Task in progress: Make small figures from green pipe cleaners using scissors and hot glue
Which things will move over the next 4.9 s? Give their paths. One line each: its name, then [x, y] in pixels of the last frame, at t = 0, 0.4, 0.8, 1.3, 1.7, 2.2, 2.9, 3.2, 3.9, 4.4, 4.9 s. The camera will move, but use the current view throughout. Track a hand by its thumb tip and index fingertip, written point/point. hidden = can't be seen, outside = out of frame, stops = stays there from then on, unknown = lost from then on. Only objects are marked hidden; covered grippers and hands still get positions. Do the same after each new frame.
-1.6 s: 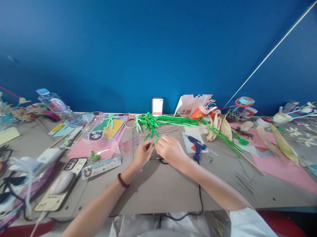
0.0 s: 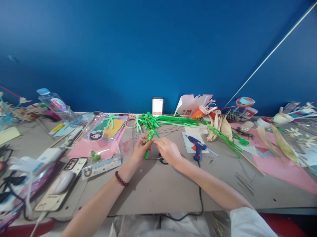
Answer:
green pipe cleaner figure: [149, 142] [148, 142] [148, 142] [150, 142] [150, 142] [152, 140] [154, 142] stops
left hand: [153, 140]/[149, 139] [150, 138]/[148, 142] [149, 138]/[147, 142] [152, 139]/[150, 140] [153, 140]/[151, 141] [154, 141]/[152, 142] [154, 142]/[153, 142] [155, 143]/[153, 142] [153, 141]/[153, 144] [156, 144]/[154, 141] [156, 144]/[154, 139]
right hand: [158, 144]/[152, 144] [157, 145]/[151, 143] [158, 143]/[155, 143] [158, 141]/[156, 141] [157, 141]/[157, 140] [158, 142]/[156, 142] [157, 139]/[159, 141] [159, 138]/[160, 138] [158, 144]/[155, 145] [157, 140]/[159, 141] [158, 140]/[161, 140]

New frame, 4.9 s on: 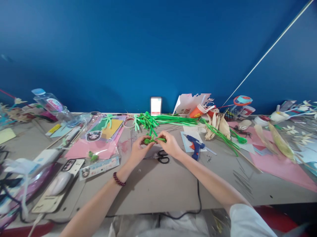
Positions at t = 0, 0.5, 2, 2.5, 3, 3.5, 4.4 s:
green pipe cleaner figure: [154, 140] [155, 141] [158, 146] [154, 141] [154, 143] [159, 148] [153, 142]
left hand: [154, 144]/[152, 139] [153, 145]/[154, 143] [152, 146]/[155, 146] [149, 140]/[154, 142] [154, 144]/[153, 143] [154, 147]/[158, 147] [154, 144]/[152, 142]

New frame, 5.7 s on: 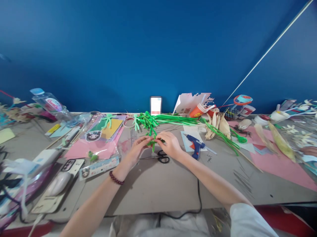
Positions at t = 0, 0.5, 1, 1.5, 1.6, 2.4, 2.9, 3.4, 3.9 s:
left hand: [150, 140]/[153, 140] [155, 145]/[154, 142] [157, 145]/[153, 143] [155, 145]/[154, 141] [154, 145]/[153, 138] [154, 143]/[152, 144] [155, 146]/[155, 144] [152, 142]/[152, 139] [151, 140]/[150, 139]

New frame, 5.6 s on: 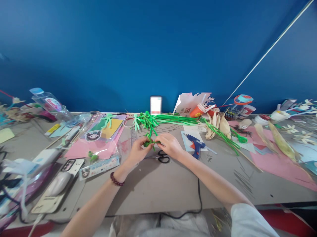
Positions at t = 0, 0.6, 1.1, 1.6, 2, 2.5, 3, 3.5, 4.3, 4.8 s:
left hand: [154, 144]/[154, 145] [154, 144]/[152, 146] [155, 145]/[153, 147] [156, 148]/[156, 148] [147, 137]/[151, 139] [153, 143]/[153, 146] [153, 143]/[152, 143] [153, 143]/[152, 143] [149, 138]/[148, 140] [150, 139]/[149, 142]
right hand: [158, 142]/[155, 143] [157, 147]/[154, 138] [157, 143]/[154, 145] [157, 144]/[158, 145] [159, 142]/[155, 143] [158, 144]/[154, 143] [155, 142]/[155, 143] [156, 142]/[155, 143] [170, 121]/[167, 121] [172, 120]/[170, 121]

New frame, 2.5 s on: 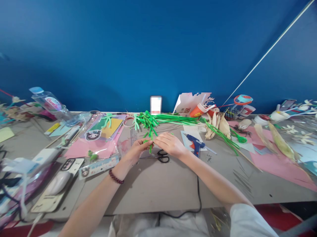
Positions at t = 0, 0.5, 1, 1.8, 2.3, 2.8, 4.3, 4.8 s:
single green pipe cleaner: hidden hidden hidden hidden hidden hidden [185, 112] [173, 114]
left hand: [153, 143]/[152, 146] [153, 142]/[152, 142] [153, 143]/[152, 142] [148, 138]/[147, 140] [150, 139]/[149, 142] [152, 140]/[150, 144] [153, 142]/[151, 144] [148, 140]/[148, 139]
right hand: [158, 143]/[154, 143] [155, 142]/[154, 143] [156, 142]/[155, 143] [170, 120]/[167, 121] [172, 120]/[170, 121] [174, 119]/[170, 114] [176, 107]/[175, 108] [164, 113]/[164, 111]

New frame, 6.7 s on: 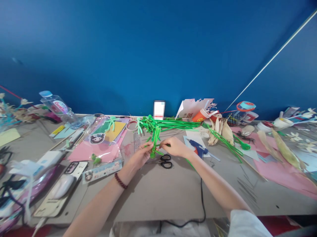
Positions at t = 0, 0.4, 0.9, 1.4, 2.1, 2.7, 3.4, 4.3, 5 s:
green pipe cleaner figure: [155, 145] [160, 153] [162, 153] [164, 156] [162, 155] [162, 153] [155, 146] [160, 151] [159, 147]
single green pipe cleaner: [172, 147] [174, 145] [174, 145] [174, 145] [175, 146] [183, 140] [180, 146] [173, 139] [169, 138]
left hand: [154, 146]/[153, 146] [159, 153]/[158, 154] [162, 152]/[161, 155] [164, 156]/[161, 155] [164, 154]/[163, 154] [163, 154]/[161, 153] [155, 147]/[153, 149] [159, 150]/[158, 154] [156, 146]/[153, 147]
right hand: [164, 146]/[161, 151] [165, 146]/[163, 149] [163, 145]/[163, 149] [163, 148]/[163, 151] [163, 148]/[165, 152] [166, 144]/[166, 147] [155, 152]/[158, 155] [161, 143]/[162, 144] [168, 135]/[163, 136]

